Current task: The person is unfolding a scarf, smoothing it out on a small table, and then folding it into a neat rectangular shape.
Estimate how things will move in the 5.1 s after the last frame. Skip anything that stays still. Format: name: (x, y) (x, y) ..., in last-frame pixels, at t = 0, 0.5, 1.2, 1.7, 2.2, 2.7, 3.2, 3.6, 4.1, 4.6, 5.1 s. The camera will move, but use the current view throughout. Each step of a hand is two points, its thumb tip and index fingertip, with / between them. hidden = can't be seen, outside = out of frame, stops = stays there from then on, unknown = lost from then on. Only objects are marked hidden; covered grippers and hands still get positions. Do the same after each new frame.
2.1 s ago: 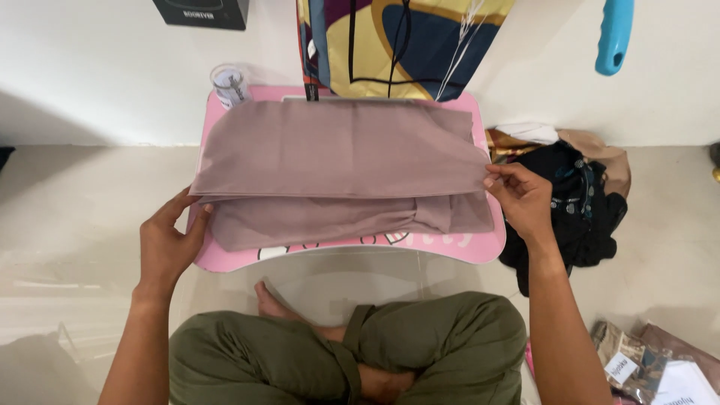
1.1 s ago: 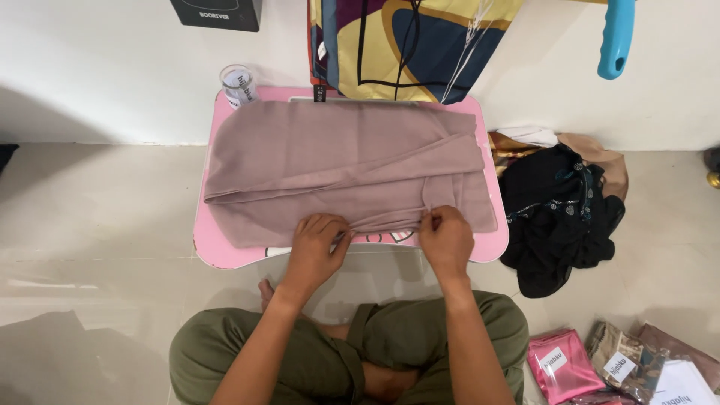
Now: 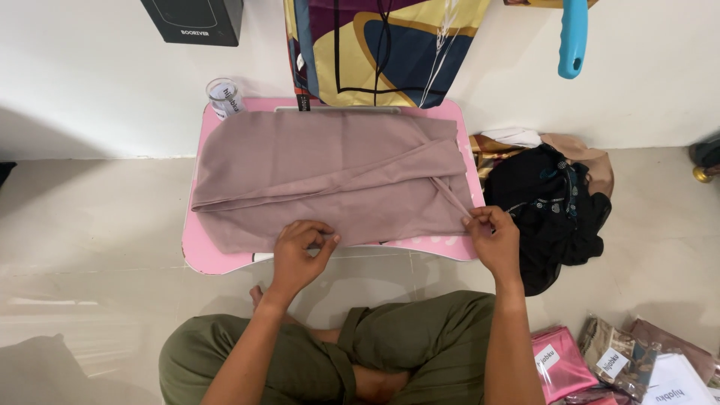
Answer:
left hand: (335, 238)/(324, 251) (397, 168)/(395, 153) (437, 77)/(431, 69) (451, 107)/(446, 100) (459, 145)/(459, 132) (316, 201)/(315, 168) (237, 246)/(223, 232) (210, 232)/(207, 223) (204, 247)/(184, 223) (192, 251)/(180, 226) (181, 251)/(185, 235)
right hand: (464, 222)/(471, 215) (461, 216)/(465, 222) (480, 206)/(482, 208) (472, 187)/(463, 189) (507, 123)/(474, 126) (455, 174)/(479, 151) (339, 233)/(352, 197) (300, 252)/(302, 216) (307, 224)/(306, 214) (305, 231)/(305, 217) (405, 244)/(406, 213)

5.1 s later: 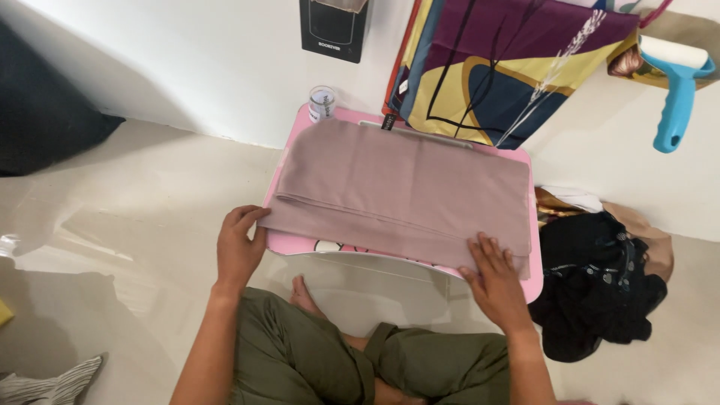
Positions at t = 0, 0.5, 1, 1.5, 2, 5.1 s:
mauve scarf: (399, 197) (402, 195) (399, 196) (403, 193) (405, 194) (433, 135)
left hand: (261, 224)/(268, 211) (261, 236)/(275, 225) (284, 205)/(292, 191) (288, 202)/(286, 197) (311, 202)/(313, 185) (283, 4)/(248, 48)
right hand: (462, 270)/(468, 242) (481, 267)/(484, 246) (512, 252)/(508, 241) (524, 234)/(518, 229) (541, 208)/(532, 200) (708, 96)/(703, 87)

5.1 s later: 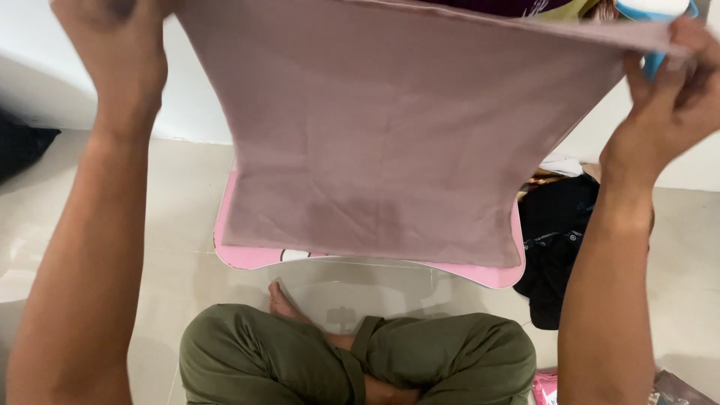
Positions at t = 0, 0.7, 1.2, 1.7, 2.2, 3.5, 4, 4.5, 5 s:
mauve scarf: (377, 129) (375, 205) (374, 208) (376, 215) (373, 215) (377, 208) (381, 209) (375, 211) (374, 211)
left hand: outside/(139, 48) (225, 249)/(231, 237) (224, 260)/(231, 252) (235, 258)/(232, 253) (239, 241)/(219, 216) (252, 138)/(233, 139) (250, 138)/(236, 130) (280, 184)/(271, 160) (292, 224)/(278, 192)
right hand: (681, 54)/(675, 43) (521, 259)/(513, 254) (514, 274)/(504, 270) (512, 285)/(500, 275) (433, 248)/(440, 229) (245, 291)/(257, 240) (256, 281)/(245, 244) (290, 272)/(288, 232) (477, 242)/(483, 214)

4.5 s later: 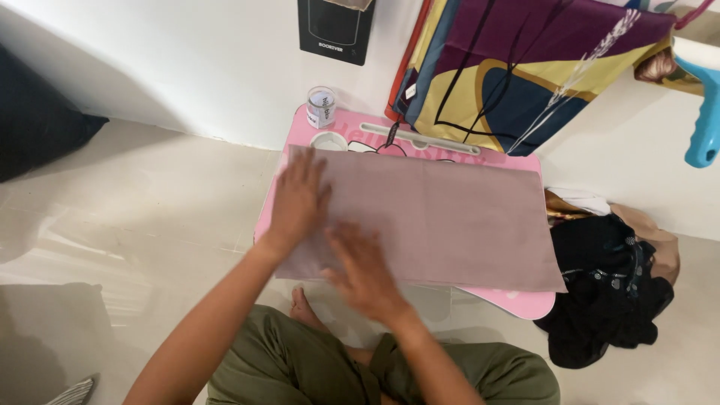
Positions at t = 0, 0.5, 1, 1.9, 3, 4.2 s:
mauve scarf: (416, 220) (411, 221) (413, 234) (416, 249) (408, 237) (407, 224)
left hand: (327, 185)/(320, 161) (333, 225)/(320, 193) (283, 266)/(307, 248) (257, 276)/(293, 268) (297, 148)/(294, 150) (329, 230)/(321, 198)
right hand: (328, 271)/(330, 232) (509, 263)/(516, 237) (498, 315)/(509, 287) (544, 329)/(528, 313) (552, 196)/(547, 203) (494, 252)/(511, 223)

